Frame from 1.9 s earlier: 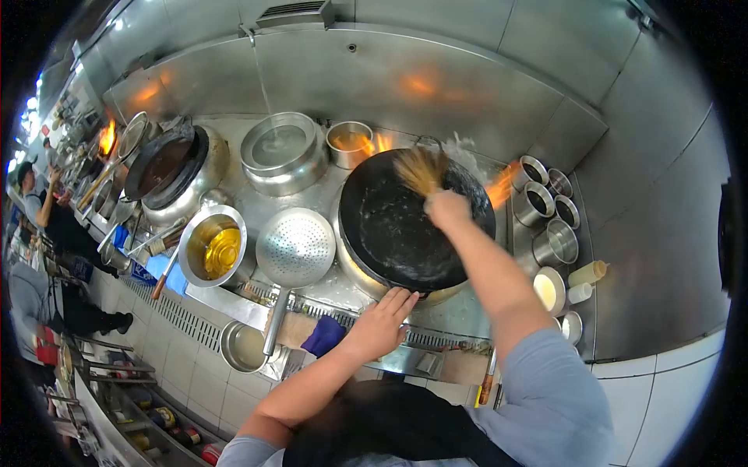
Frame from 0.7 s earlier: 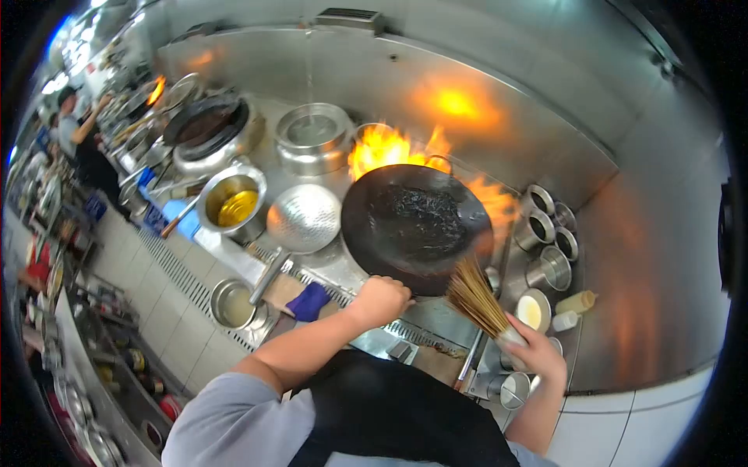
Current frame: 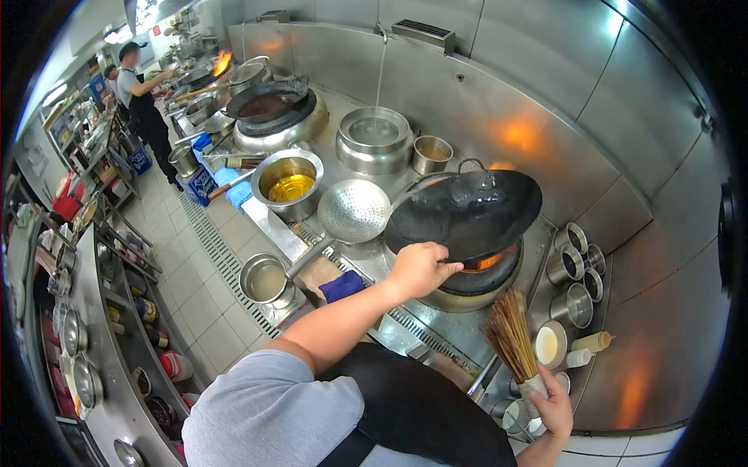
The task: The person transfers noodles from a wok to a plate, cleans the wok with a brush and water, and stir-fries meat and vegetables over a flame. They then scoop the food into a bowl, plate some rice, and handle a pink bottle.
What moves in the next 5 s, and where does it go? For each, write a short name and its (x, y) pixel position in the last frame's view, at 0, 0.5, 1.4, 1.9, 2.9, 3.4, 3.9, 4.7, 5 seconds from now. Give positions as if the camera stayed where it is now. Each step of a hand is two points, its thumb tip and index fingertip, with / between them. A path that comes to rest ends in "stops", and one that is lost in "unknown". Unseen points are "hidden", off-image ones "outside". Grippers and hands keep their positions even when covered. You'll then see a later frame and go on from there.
black wok: (464, 217) (457, 172) (460, 230) (462, 230) (426, 208) (426, 208) hidden hidden hidden
bamboo wok brush: (517, 344) (494, 352) (468, 341) (468, 341) hidden hidden hidden hidden hidden
long steel ladle with wooden handle: (491, 362) (491, 362) (501, 343) (526, 307) (342, 255) (338, 270) (309, 303) hidden hidden
left hand: (459, 267)/(438, 265) (445, 169)/(434, 178) (449, 292)/(441, 285) (448, 295)/(444, 284) (289, 460)/(289, 461) (280, 459)/(279, 460) (266, 462)/(267, 463) unknown
right hand: (527, 394)/(538, 363) (500, 388)/(510, 365) (465, 393)/(485, 380) (472, 361)/(478, 356) (345, 276)/(343, 280) (337, 304)/(333, 306) (264, 349)/(262, 335) (174, 401)/(174, 396) (144, 392)/(144, 390)

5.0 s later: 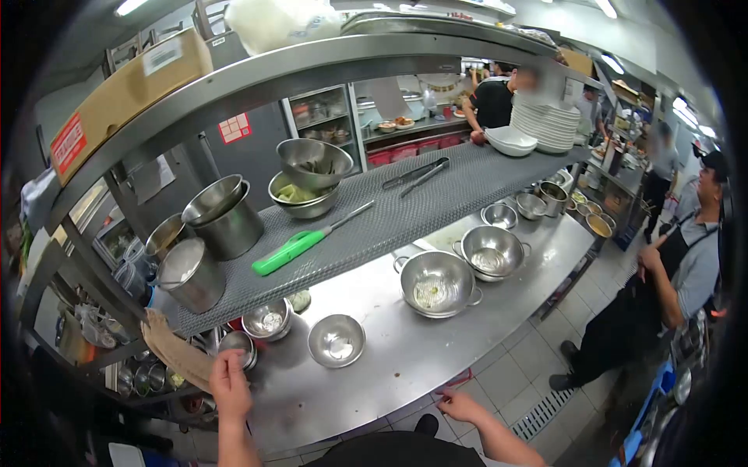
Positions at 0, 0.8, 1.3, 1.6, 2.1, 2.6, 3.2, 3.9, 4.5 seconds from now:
pink bottle: hidden hidden hidden hidden hidden hidden (364, 452) (304, 447) (411, 404)
pink bottle cap with loop: hidden hidden hidden hidden hidden hidden (360, 449) (270, 435) (369, 406)
left hand: (232, 356)/(239, 354) (309, 427)/(299, 418) outside outside outside outside outside (300, 439)/(315, 433) (389, 415)/(375, 377)
right hand: (435, 406)/(436, 395) (429, 412)/(427, 412) (414, 456)/(414, 444) (401, 465)/(405, 457) (357, 417)/(359, 409) (343, 400)/(346, 391) (357, 457)/(365, 444) outside/(291, 418) (420, 424)/(340, 392)

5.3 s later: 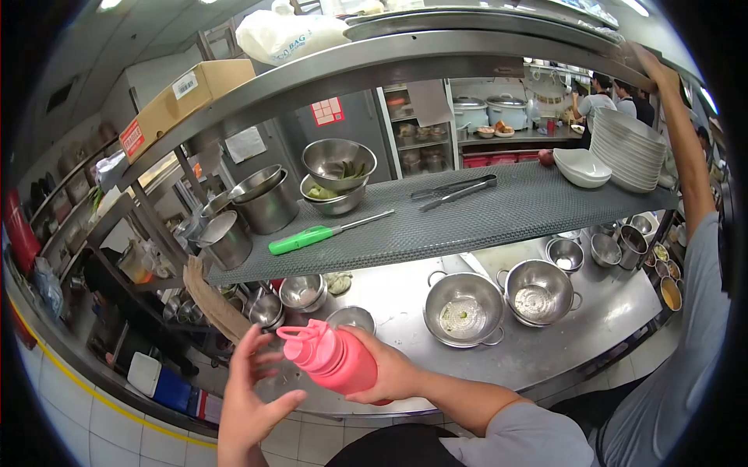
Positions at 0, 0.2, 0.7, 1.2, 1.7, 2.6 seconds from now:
pink bottle: (345, 364) (347, 374) (377, 356) (381, 378) (391, 373) (351, 348)
pink bottle cap with loop: (306, 344) (307, 363) (270, 405) (271, 432) (274, 432) (266, 431)
left hand: (302, 393)/(250, 329) (338, 393)/(289, 316) (300, 423)/(272, 379) (296, 444)/(272, 414) (300, 445)/(276, 413) (289, 438)/(266, 414)
right hand: (350, 399)/(344, 324) (353, 412)/(342, 336) (379, 408)/(378, 303) (392, 394)/(377, 315) (447, 376)/(384, 313) (505, 415)/(354, 290)

